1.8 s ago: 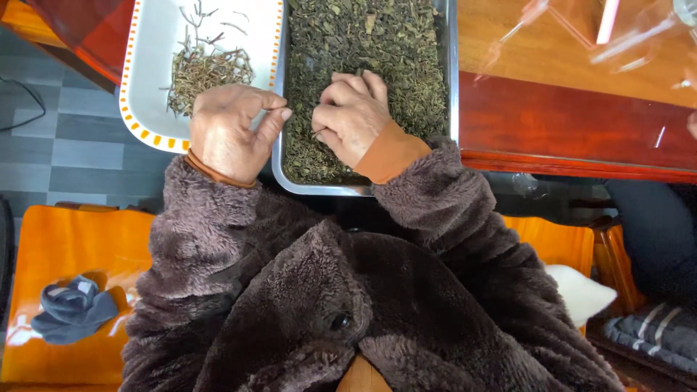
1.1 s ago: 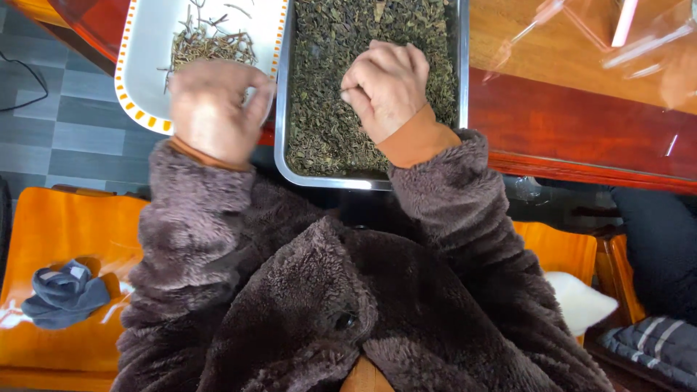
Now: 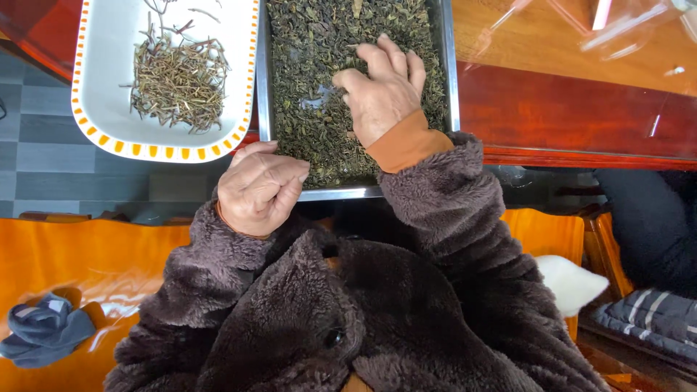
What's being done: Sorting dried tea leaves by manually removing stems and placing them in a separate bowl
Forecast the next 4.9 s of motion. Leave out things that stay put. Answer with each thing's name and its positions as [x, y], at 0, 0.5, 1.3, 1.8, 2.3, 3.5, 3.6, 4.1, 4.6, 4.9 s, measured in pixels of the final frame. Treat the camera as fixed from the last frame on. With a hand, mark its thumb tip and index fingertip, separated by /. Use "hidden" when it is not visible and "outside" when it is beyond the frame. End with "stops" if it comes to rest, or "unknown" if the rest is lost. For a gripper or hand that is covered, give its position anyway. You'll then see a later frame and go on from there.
left hand: [302, 175]/[305, 168] [302, 174]/[307, 171] [302, 174]/[310, 174] [304, 173]/[308, 171] [301, 173]/[307, 171] [325, 118]/[316, 118] [341, 131]/[328, 98] [316, 109]/[320, 110] [288, 120]/[291, 117] [289, 129]/[293, 118]
right hand: [351, 99]/[338, 84] [333, 97]/[332, 103] [340, 95]/[343, 100] [341, 130]/[333, 123] [317, 117]/[312, 113] [351, 107]/[338, 115] [346, 110]/[336, 115] [337, 109]/[327, 110] [339, 125]/[332, 118] [330, 131]/[334, 135]

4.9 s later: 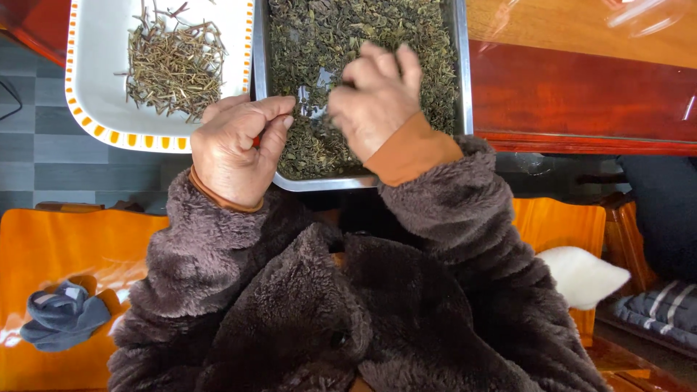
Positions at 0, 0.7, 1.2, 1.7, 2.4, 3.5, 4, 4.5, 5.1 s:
left hand: [287, 116]/[292, 105] [295, 160]/[305, 158] [296, 168]/[305, 165] [298, 166]/[306, 162] [296, 172]/[306, 164] [309, 117]/[307, 127] [322, 110]/[316, 85] [313, 76]/[307, 79] [170, 34]/[173, 45]
right hand: [333, 118]/[337, 122] [352, 126]/[348, 118] [338, 144]/[314, 127] [359, 131]/[311, 112] [331, 110]/[321, 114] [373, 104]/[366, 105] [381, 120]/[373, 127] [380, 120]/[372, 127] [374, 122]/[364, 128]

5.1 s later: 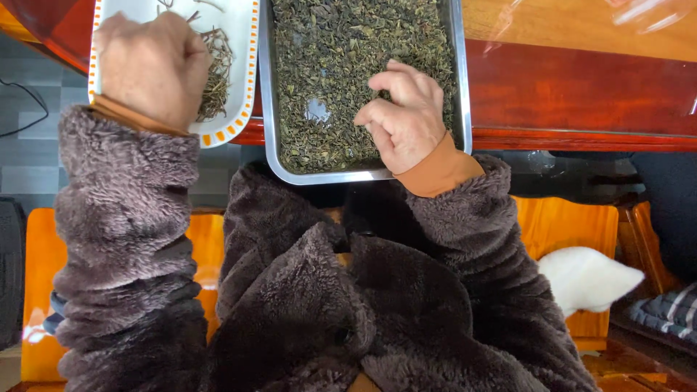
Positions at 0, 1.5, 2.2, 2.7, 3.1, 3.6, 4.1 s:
left hand: [184, 42]/[186, 52] [257, 150]/[269, 160] [303, 115]/[300, 122] [342, 101]/[353, 115] [336, 113]/[345, 117] [343, 116]/[348, 121] [338, 112]/[331, 115]
right hand: [373, 121]/[363, 127] [339, 109]/[340, 108] [403, 131]/[410, 121] [406, 133]/[411, 125] stops

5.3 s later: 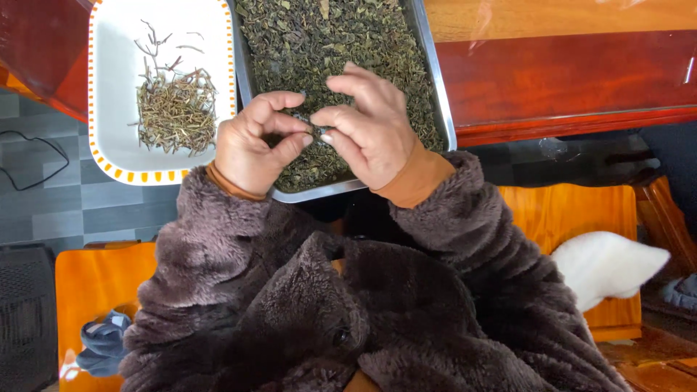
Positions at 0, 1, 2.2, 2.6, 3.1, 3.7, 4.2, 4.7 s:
small dried tea sprig: [316, 132] [330, 136] [324, 137] hidden hidden hidden hidden hidden
left hand: [312, 138]/[300, 101] [320, 143]/[324, 99] [318, 134]/[318, 134] [209, 100]/[213, 109] [198, 116]/[186, 101] [317, 143]/[309, 130] [318, 144]/[313, 143] [229, 120]/[232, 123]
right hand: [326, 132]/[319, 122] [334, 131]/[339, 135] [328, 136]/[330, 138] [347, 125]/[348, 129] [324, 144]/[335, 152] [329, 124]/[327, 130] [318, 140]/[328, 138] [345, 135]/[348, 145]

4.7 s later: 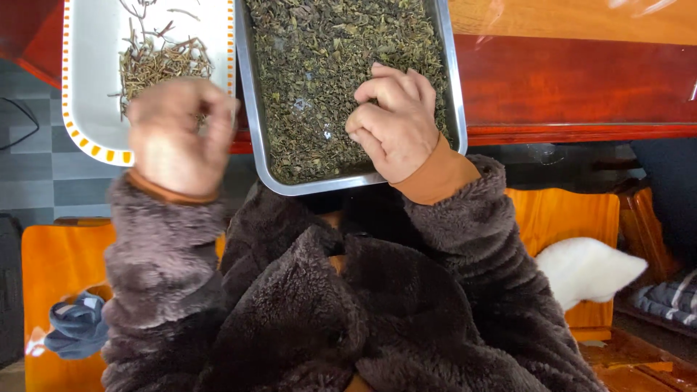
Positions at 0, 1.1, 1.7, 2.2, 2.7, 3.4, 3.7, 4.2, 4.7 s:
left hand: [227, 98]/[230, 101] [207, 99]/[216, 119] [337, 128]/[334, 123] [326, 122]/[324, 126] [321, 128]/[318, 133] [267, 71]/[274, 101] [316, 93]/[300, 89] [300, 94]/[291, 98] [315, 94]/[312, 99]
right hand: [355, 125]/[357, 137] [336, 124]/[334, 124] [341, 113]/[339, 111] [338, 120]/[337, 113] [327, 128]/[327, 119] [384, 116]/[386, 114] [392, 126]/[393, 122] stops

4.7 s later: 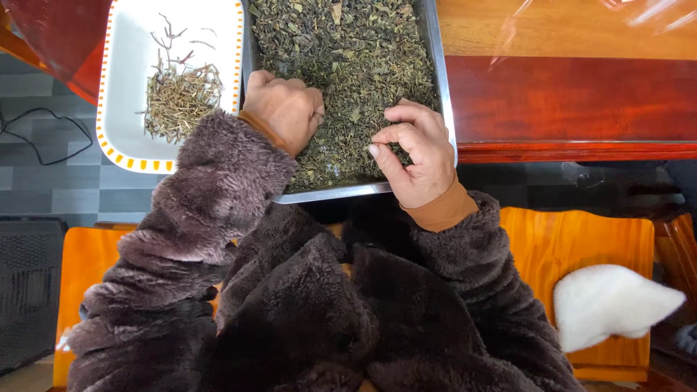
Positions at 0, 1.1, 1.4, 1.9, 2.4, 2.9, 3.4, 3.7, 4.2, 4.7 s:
thin brown tea stem: hidden hidden hidden hidden hidden hidden hidden [347, 143] [333, 132] [322, 128]
left hand: [315, 113]/[312, 118] [285, 122]/[280, 127] [281, 102]/[277, 100] [328, 112]/[356, 112] [302, 111]/[301, 130] [318, 114]/[335, 114] [347, 153]/[348, 144] [342, 141]/[336, 138] [323, 131]/[322, 130] [318, 129]/[317, 134]
right hand: [374, 142]/[377, 141] [366, 144]/[370, 142] [367, 146]/[369, 140] [369, 147]/[372, 143] [367, 147]/[371, 141] [369, 145]/[372, 143] [368, 143]/[372, 141] [367, 144]/[371, 142] [348, 141]/[351, 138] [326, 131]/[323, 125]

